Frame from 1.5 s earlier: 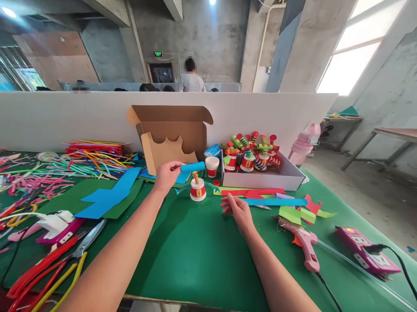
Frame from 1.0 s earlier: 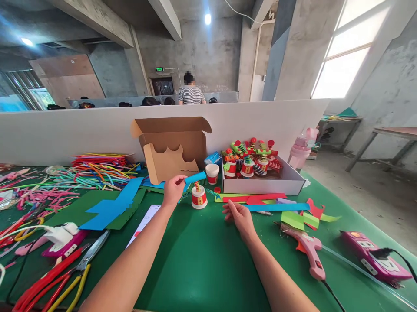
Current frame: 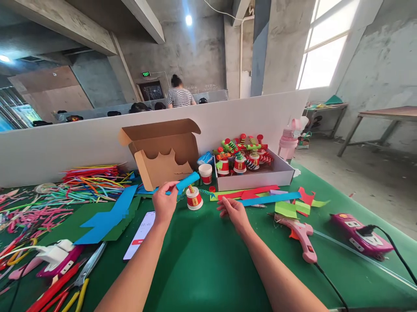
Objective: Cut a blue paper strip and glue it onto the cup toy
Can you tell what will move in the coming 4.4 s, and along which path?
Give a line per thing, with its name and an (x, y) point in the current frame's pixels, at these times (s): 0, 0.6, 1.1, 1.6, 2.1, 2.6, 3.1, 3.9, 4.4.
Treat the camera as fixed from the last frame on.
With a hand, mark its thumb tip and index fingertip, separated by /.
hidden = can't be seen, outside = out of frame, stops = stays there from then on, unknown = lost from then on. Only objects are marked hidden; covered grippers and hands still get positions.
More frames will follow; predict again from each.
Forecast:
rolled blue paper piece: (187, 182) (264, 245) (346, 302) outside outside outside outside outside outside
pink hot glue gun: (300, 231) (300, 231) (300, 231) (290, 229) (276, 224) (266, 229) (309, 290) (316, 289) (318, 289)
left hand: (178, 185)/(181, 184) (249, 251)/(255, 251) outside/(330, 304) (305, 250)/(300, 235) (288, 233)/(276, 216) (276, 244)/(256, 259) (323, 311)/outside outside outside
right hand: (221, 194)/(218, 203) (272, 243)/(254, 233) (359, 299)/(330, 281) outside outside outside/(342, 303) outside/(334, 289) stops

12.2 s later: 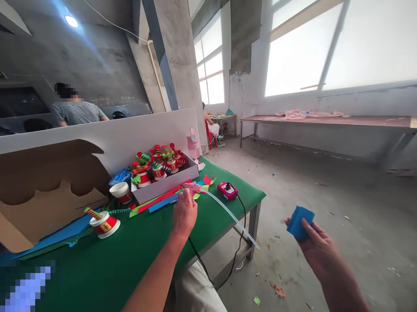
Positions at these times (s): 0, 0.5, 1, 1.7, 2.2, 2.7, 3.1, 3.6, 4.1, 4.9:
rolled blue paper piece: (300, 223) (311, 222) (173, 227) (123, 222) (125, 224) (119, 207) (120, 206) (123, 209) (123, 209) (120, 211)
pink hot glue gun: (191, 188) (206, 194) (209, 197) stops
left hand: (189, 199)/(191, 196) (202, 202)/(207, 198) (160, 198)/(162, 202) (114, 222)/(116, 217) (117, 225)/(120, 224) (110, 215)/(109, 218) (111, 215)/(111, 216) (112, 216)/(113, 216) (114, 214)/(115, 215) (117, 212)/(119, 215)
right hand: (298, 217)/(297, 215) (310, 218)/(305, 215) (173, 218)/(170, 219) (121, 215)/(123, 218) (121, 218)/(122, 222) (138, 194)/(139, 198) (129, 208)/(134, 202) (127, 212)/(134, 207) (130, 205)/(134, 211) (122, 210)/(133, 215)

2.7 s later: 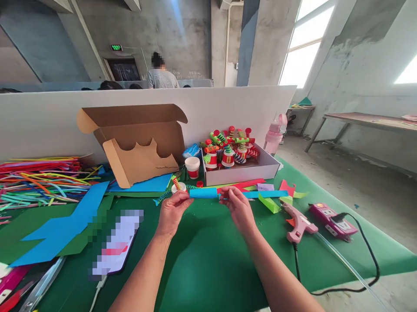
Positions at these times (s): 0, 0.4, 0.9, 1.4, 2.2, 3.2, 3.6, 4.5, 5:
rolled blue paper piece: (204, 193) (204, 191) (205, 196) (206, 196) (204, 198) (205, 199) (206, 197) (207, 192) (219, 199)
left hand: (195, 198)/(192, 200) (195, 198)/(193, 198) (196, 200)/(193, 198) (199, 199)/(196, 198) (203, 199)/(200, 201) (194, 193)/(195, 197) (202, 197)/(198, 198) (203, 200)/(200, 200) (204, 200)/(204, 200)
right hand: (227, 188)/(222, 190) (215, 200)/(215, 192) (212, 203)/(215, 198) (216, 197)/(216, 204) (209, 200)/(215, 208) (207, 201)/(215, 208) (207, 202)/(212, 207) (226, 187)/(216, 193) (222, 192)/(224, 186)

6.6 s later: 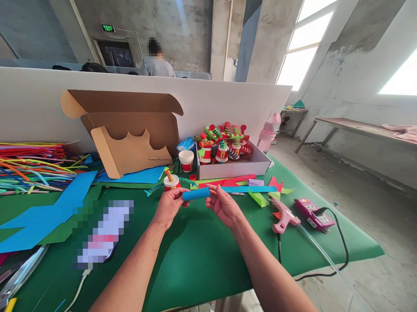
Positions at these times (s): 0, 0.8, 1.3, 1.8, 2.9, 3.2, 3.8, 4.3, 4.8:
rolled blue paper piece: (196, 194) (196, 193) (197, 195) (199, 194) (200, 189) (199, 191) (196, 196) (195, 198) (198, 208)
left hand: (193, 194)/(192, 193) (185, 195)/(191, 192) (185, 195)/(191, 192) (186, 192)/(189, 190) (189, 186)/(189, 192) (196, 192)/(191, 198) (193, 195)/(191, 193) (191, 197)/(189, 196) (193, 208)/(195, 206)
right hand: (214, 186)/(208, 186) (207, 192)/(207, 192) (209, 190)/(207, 192) (208, 190)/(208, 195) (207, 190)/(208, 194) (206, 190)/(208, 195) (204, 194)/(206, 198) (208, 194)/(204, 193) (198, 212)/(197, 211)

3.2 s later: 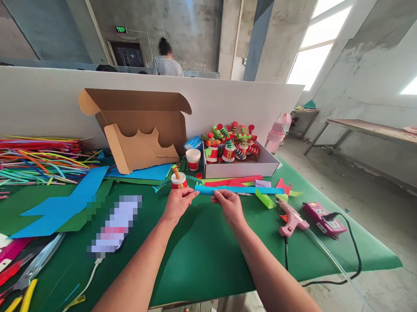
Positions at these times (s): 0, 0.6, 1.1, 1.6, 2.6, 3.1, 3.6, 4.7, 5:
rolled blue paper piece: (206, 190) (202, 194) (201, 196) (205, 206) (204, 207) (199, 200) (206, 198) stops
left hand: (203, 191)/(198, 196) (200, 194)/(198, 191) (198, 195)/(196, 194) (199, 206)/(201, 205) (197, 208)/(200, 206) (193, 201)/(192, 199) (201, 202)/(200, 198) (206, 202)/(204, 200) (197, 201)/(202, 200)
right hand: (213, 189)/(214, 194) (211, 193)/(212, 197) (215, 193)/(210, 192) (204, 210)/(203, 209) (206, 212)/(207, 212) (211, 195)/(213, 201) (207, 198)/(207, 196) (203, 203)/(208, 197) (214, 189)/(209, 194)

